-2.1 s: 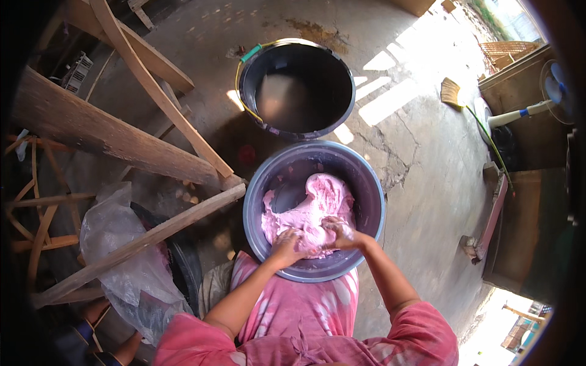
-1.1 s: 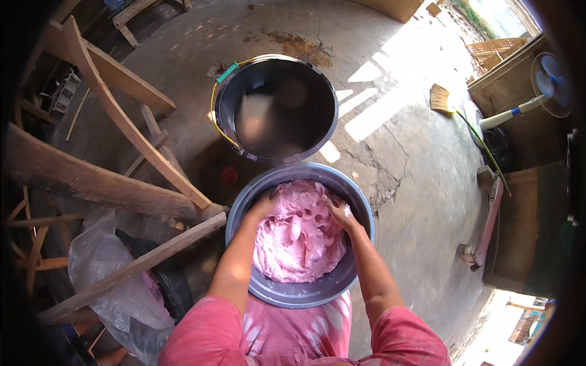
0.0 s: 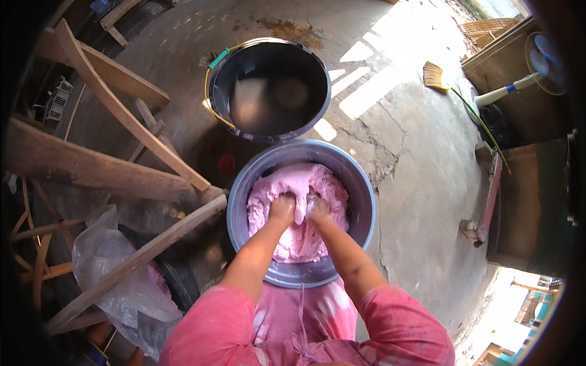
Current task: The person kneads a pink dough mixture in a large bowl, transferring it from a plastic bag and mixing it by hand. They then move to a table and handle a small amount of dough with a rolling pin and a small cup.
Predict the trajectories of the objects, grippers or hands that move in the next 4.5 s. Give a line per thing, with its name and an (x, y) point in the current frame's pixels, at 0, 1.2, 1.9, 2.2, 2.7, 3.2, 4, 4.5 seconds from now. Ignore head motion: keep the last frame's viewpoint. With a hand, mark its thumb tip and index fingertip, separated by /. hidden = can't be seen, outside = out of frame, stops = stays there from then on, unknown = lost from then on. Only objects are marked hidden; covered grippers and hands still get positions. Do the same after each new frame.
left hand: (293, 209)/(290, 206) (280, 234)/(268, 224) (301, 162)/(296, 161) (302, 206)/(296, 195) (293, 214)/(293, 206) (305, 190)/(297, 171) (288, 239)/(285, 227) (287, 208)/(286, 205)
right hand: (305, 210)/(304, 201) (276, 218)/(291, 194) (326, 172)/(332, 169) (310, 214)/(313, 203) (309, 216)/(311, 207) (327, 226)/(346, 218) (306, 262)/(313, 236) (300, 205)/(304, 197)

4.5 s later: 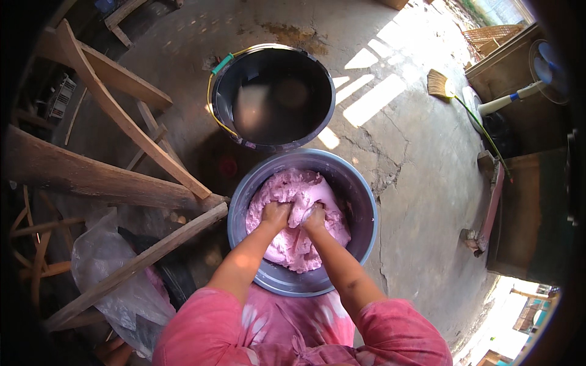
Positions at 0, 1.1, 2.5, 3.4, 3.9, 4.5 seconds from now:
pink dough: (298, 218) (298, 232) (301, 223) (296, 217) (301, 220) (298, 230)
left hand: (288, 216)/(287, 212) (292, 241)/(286, 220) (314, 178)/(303, 173) (292, 231)/(290, 206) (277, 174)/(272, 170) (287, 255)/(284, 244)
right hand: (301, 213)/(305, 204) (320, 229)/(318, 220) (333, 198)/(337, 204) (302, 231)/(304, 215) (306, 170)/(311, 169) (304, 265)/(306, 239)

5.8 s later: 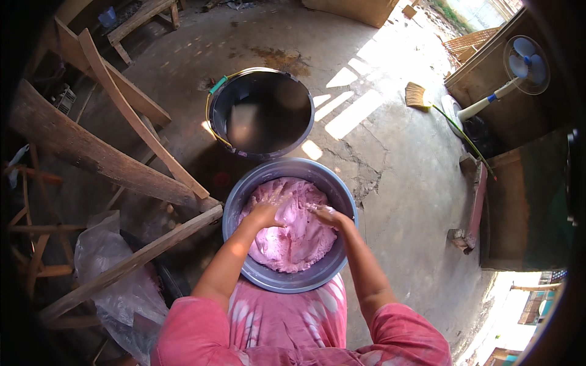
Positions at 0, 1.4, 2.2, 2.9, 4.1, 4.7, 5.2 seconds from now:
left hand: (282, 230)/(288, 193) (282, 256)/(282, 223) (268, 206)/(275, 215) (298, 228)/(285, 202) (272, 255)/(269, 235) (259, 246)/(265, 235) (258, 246)/(264, 236)
right hand: (304, 208)/(305, 205) (285, 235)/(311, 224) (284, 220)/(268, 238) (298, 197)/(300, 191) (310, 259)/(313, 255) (279, 265)/(281, 262) (269, 251)/(275, 229)

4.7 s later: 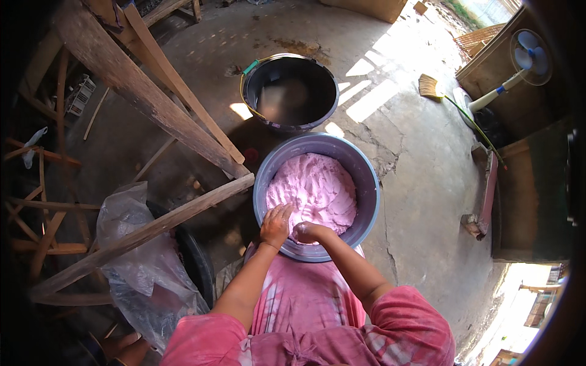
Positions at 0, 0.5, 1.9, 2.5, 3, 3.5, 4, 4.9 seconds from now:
right hand: (302, 241)/(303, 239) (294, 224)/(300, 204) (277, 182)/(288, 164) (289, 177)/(296, 167) (322, 203)/(320, 190) (319, 181)/(303, 185) (288, 221)/(291, 201) (341, 189)/(333, 187)

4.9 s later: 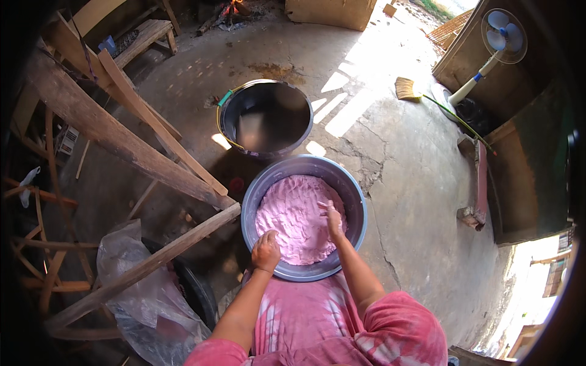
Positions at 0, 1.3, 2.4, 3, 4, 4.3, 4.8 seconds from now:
left hand: (275, 240)/(275, 233) (269, 134)/(277, 139) (266, 137)/(272, 139) (269, 129)/(270, 135) (264, 124)/(271, 125) (264, 125)/(262, 122) (252, 219)/(237, 205)
right hand: (329, 206)/(321, 205) (264, 142)/(266, 144) (257, 132)/(260, 136) (257, 143)/(260, 142) (265, 124)/(266, 132) (278, 152)/(276, 151) (355, 199)/(361, 197)

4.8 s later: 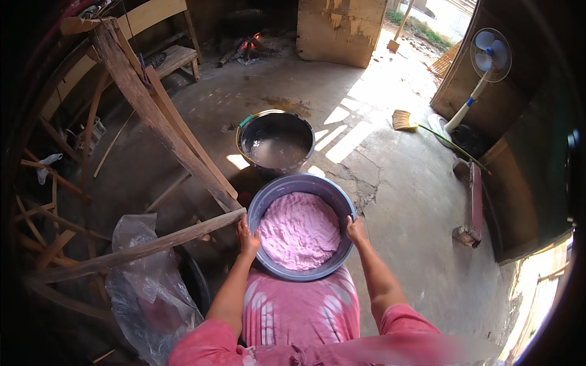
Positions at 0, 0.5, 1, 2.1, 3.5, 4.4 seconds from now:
blue-gray plastic basin: (301, 228) (299, 231) (299, 236) (358, 253) outside (158, 15)
pink dough: (299, 231) (300, 230) (300, 230) (358, 242) outside (158, 11)
left hand: (256, 226)/(244, 212) (247, 234)/(242, 238) (247, 241)/(242, 246) (261, 296)/(245, 293) outside/(243, 6) (132, 26)/(131, 36)
right hand: (348, 214)/(355, 214) (349, 226)/(354, 229) (349, 233)/(355, 235) (448, 245)/(447, 257) outside (182, 1)/(190, 2)

